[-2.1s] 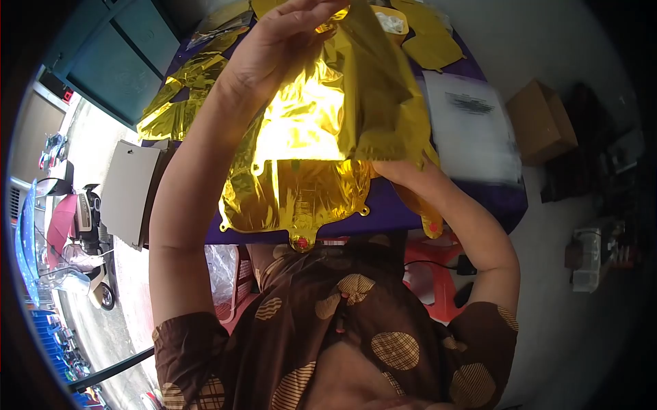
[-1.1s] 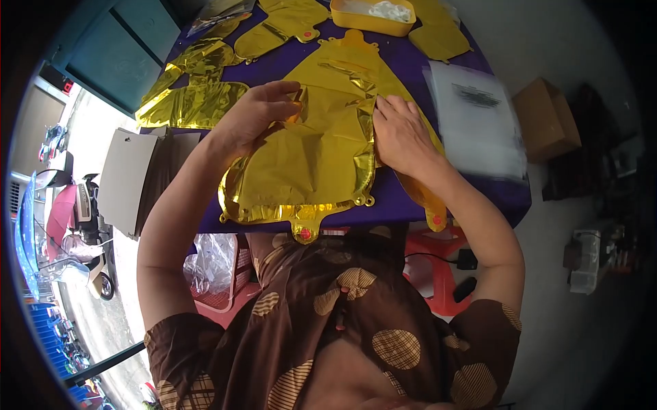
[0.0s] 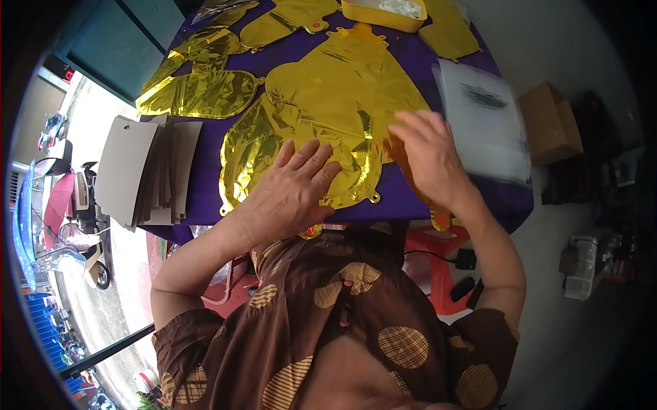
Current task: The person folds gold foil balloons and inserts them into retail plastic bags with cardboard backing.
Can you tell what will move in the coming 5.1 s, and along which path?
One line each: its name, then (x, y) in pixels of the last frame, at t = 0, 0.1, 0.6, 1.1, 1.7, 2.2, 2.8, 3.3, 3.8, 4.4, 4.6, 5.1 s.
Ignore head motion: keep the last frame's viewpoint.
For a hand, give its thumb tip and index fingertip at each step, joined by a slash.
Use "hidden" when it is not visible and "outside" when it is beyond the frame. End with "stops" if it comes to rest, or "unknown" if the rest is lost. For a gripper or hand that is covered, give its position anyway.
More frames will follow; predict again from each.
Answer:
gold foil letter balloon: (335, 118) (334, 118) (337, 119) (338, 116) (334, 118) (324, 115) (309, 130) (316, 125) (327, 118) (342, 110) (339, 110) (336, 109)
left hand: (324, 211)/(336, 163) (325, 212)/(336, 164) (346, 220)/(345, 167) (351, 221)/(348, 169) (345, 225)/(346, 171) (342, 229)/(344, 175) (215, 190)/(211, 185) (229, 178)/(224, 182) (238, 170)/(226, 146) (263, 185)/(281, 161) (286, 194)/(306, 170) (295, 195)/(311, 169)
right hand: (408, 146)/(396, 125) (407, 179)/(387, 162) (402, 192)/(385, 174) (413, 179)/(399, 160) (401, 161)/(393, 134) (329, 174)/(327, 123) (329, 188)/(321, 134) (328, 194)/(319, 135) (326, 193)/(308, 149) unknown

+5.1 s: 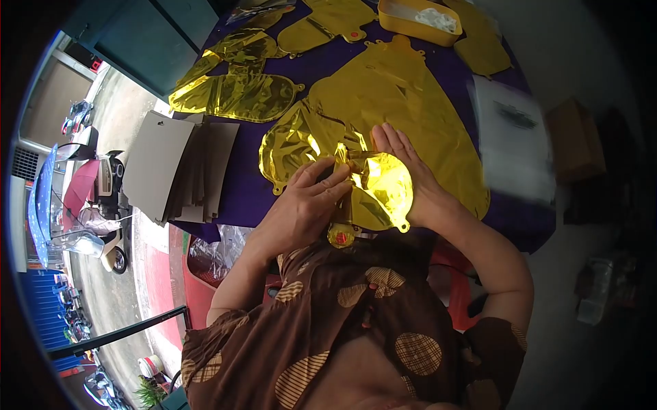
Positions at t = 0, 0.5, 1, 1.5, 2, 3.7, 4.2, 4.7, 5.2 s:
gold foil letter balloon: (376, 123) (368, 128) (372, 124) (374, 122) (383, 117) (400, 127) (395, 139) (402, 138) (384, 135)
left hand: (330, 205)/(349, 180) (328, 209)/(344, 183) (328, 209)/(341, 172) (281, 136)/(270, 129) (298, 114)/(291, 117) (370, 141)/(372, 97) (367, 170)/(372, 99) unknown
right hand: (371, 190)/(364, 149) (395, 150)/(397, 110) (349, 166)/(362, 118) unknown

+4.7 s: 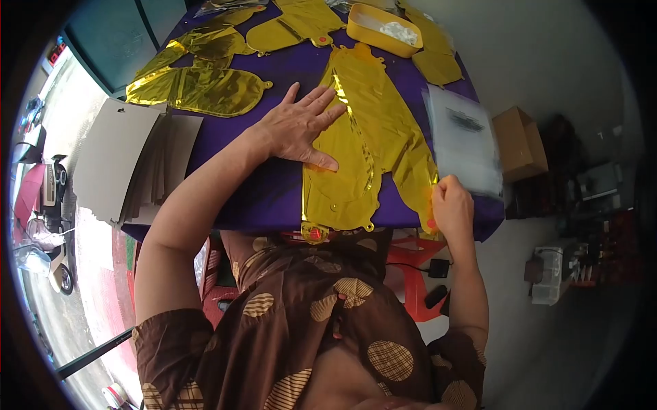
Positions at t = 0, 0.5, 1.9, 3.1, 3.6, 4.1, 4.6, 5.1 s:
gold foil letter balloon: (362, 138) (354, 133) (349, 135) stops
right hand: (437, 185)/(444, 184) (397, 149)/(397, 116) (358, 161)/(368, 117) unknown

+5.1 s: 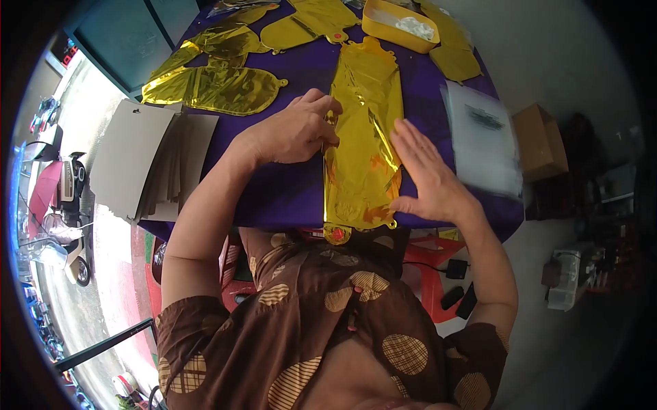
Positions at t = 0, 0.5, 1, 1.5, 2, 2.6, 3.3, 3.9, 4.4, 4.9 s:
gold foil letter balloon: (362, 133) (365, 136) (369, 138) (371, 138) (371, 141) (371, 132) (372, 135) (365, 160) stops
left hand: (318, 140)/(336, 140) (311, 143)/(330, 144) (315, 130)/(336, 120) (319, 139)/(344, 137) (312, 143)/(343, 144) (315, 143)/(345, 141) (323, 153)/(335, 147) (314, 179)/(332, 161) (321, 180)/(344, 162) (317, 187)/(335, 175)
right hand: (390, 197)/(398, 129) (430, 185)/(429, 128) (394, 197)/(406, 145) (392, 198)/(403, 146) (365, 244)/(365, 187) (382, 178)/(382, 172) (429, 170)/(431, 158) (400, 185)/(401, 179) (397, 193)/(394, 186) (411, 190)/(395, 154)

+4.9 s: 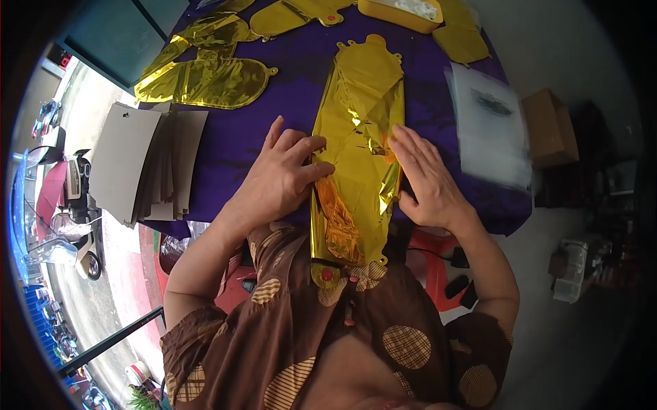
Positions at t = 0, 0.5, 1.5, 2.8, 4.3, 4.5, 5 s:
gold foil letter balloon: (357, 156) (354, 155) (359, 145) (368, 139) (362, 227) (356, 233) (352, 246)
left hand: (309, 181)/(327, 169) (310, 181)/(329, 165) (311, 166)/(326, 156) (350, 179)/(343, 125) (271, 233)/(280, 224) (294, 227)/(311, 238) (315, 236)/(319, 243)
right hand: (410, 183)/(391, 146) (406, 185)/(383, 158) (400, 173)/(396, 168) (395, 187)/(410, 141) (388, 262)/(372, 264) (382, 271)/(368, 272) (379, 260)/(367, 257)

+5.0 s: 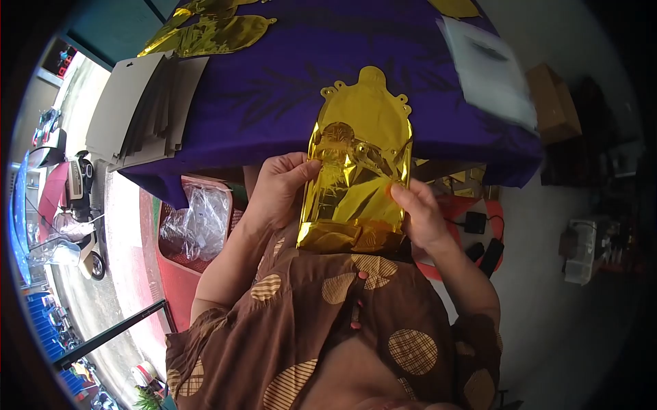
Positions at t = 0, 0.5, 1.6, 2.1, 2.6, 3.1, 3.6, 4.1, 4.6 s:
gold foil letter balloon: (358, 171) (355, 172) (348, 212) (343, 197) (349, 179) (353, 142) (357, 106) (353, 93) (337, 83)
left hand: (316, 160)/(321, 170) (318, 166)/(325, 162) (302, 153)/(322, 167) (305, 168)/(316, 159) (302, 160)/(321, 154) (320, 153)/(332, 138) (338, 126)/(345, 111) (338, 114)/(347, 99) (330, 94)/(345, 95)
right hand: (391, 188)/(376, 187) (390, 175)/(374, 180) (393, 185)/(389, 201) (396, 162)/(374, 166) (393, 154)/(379, 157) (428, 131)/(422, 115) (380, 163)/(378, 150) (375, 143)/(365, 122) (372, 108)/(361, 89)

